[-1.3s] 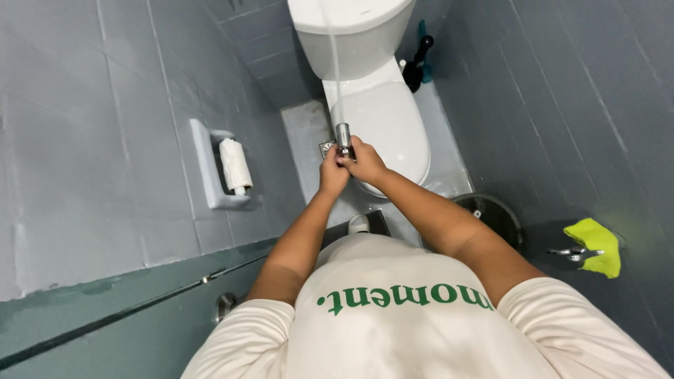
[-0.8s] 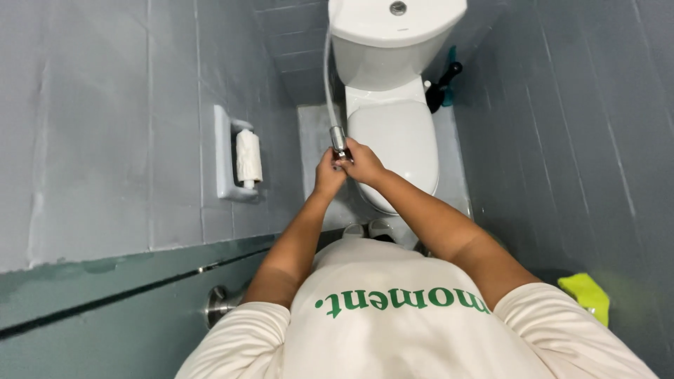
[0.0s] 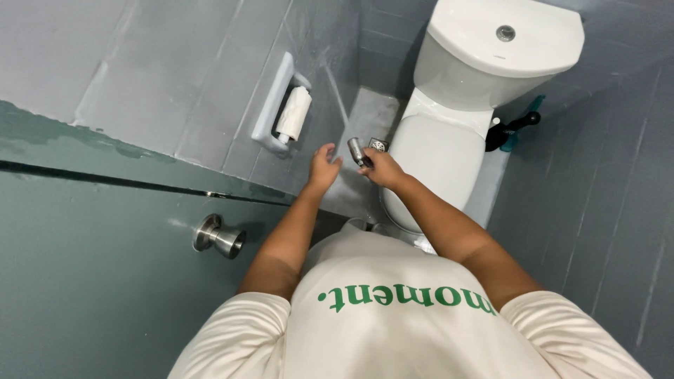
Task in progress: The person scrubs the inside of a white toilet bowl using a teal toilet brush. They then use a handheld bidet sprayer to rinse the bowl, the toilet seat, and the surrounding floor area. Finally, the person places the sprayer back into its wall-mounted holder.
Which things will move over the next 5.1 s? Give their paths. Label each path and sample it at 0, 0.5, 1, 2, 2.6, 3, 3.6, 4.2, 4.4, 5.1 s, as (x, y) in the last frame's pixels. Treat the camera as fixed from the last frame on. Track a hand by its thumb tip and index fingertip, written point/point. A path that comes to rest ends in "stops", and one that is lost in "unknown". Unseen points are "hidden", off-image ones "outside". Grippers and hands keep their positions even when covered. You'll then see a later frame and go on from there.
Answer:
chrome handheld bidet sprayer: (359, 155) (359, 188) (358, 196) (382, 179) (381, 154) (388, 116) outside outside outside outside
left hand: (341, 160)/(333, 146) (335, 179)/(331, 173) (326, 201)/(326, 198) (371, 189)/(369, 186) (393, 157)/(380, 155) (394, 112)/(382, 115) outside outside outside outside
right hand: (357, 174)/(359, 157) (366, 206)/(363, 194) (366, 211)/(364, 199) (374, 190)/(382, 188) (381, 175)/(382, 168) (387, 131)/(392, 118) (412, 17)/(423, 14) outside outside outside

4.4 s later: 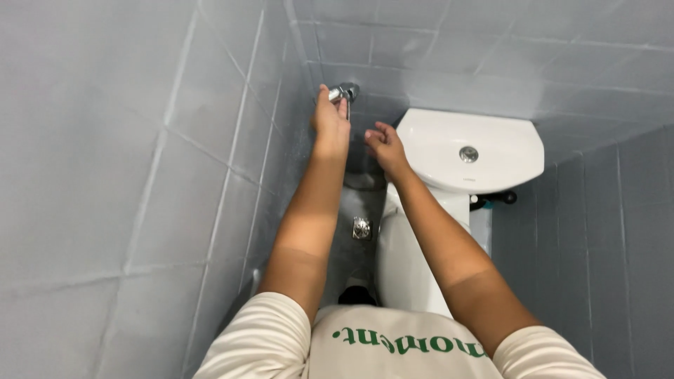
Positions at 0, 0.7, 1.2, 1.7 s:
chrome handheld bidet sprayer: (336, 94) (349, 74) (346, 79) (337, 86)
left hand: (322, 84)/(329, 94) (342, 59)/(342, 77) (336, 65)/(336, 86) (360, 127)/(368, 142)
right hand: (367, 134)/(378, 124) (371, 135)/(382, 126) (381, 139)/(390, 131) (395, 166)/(403, 156)

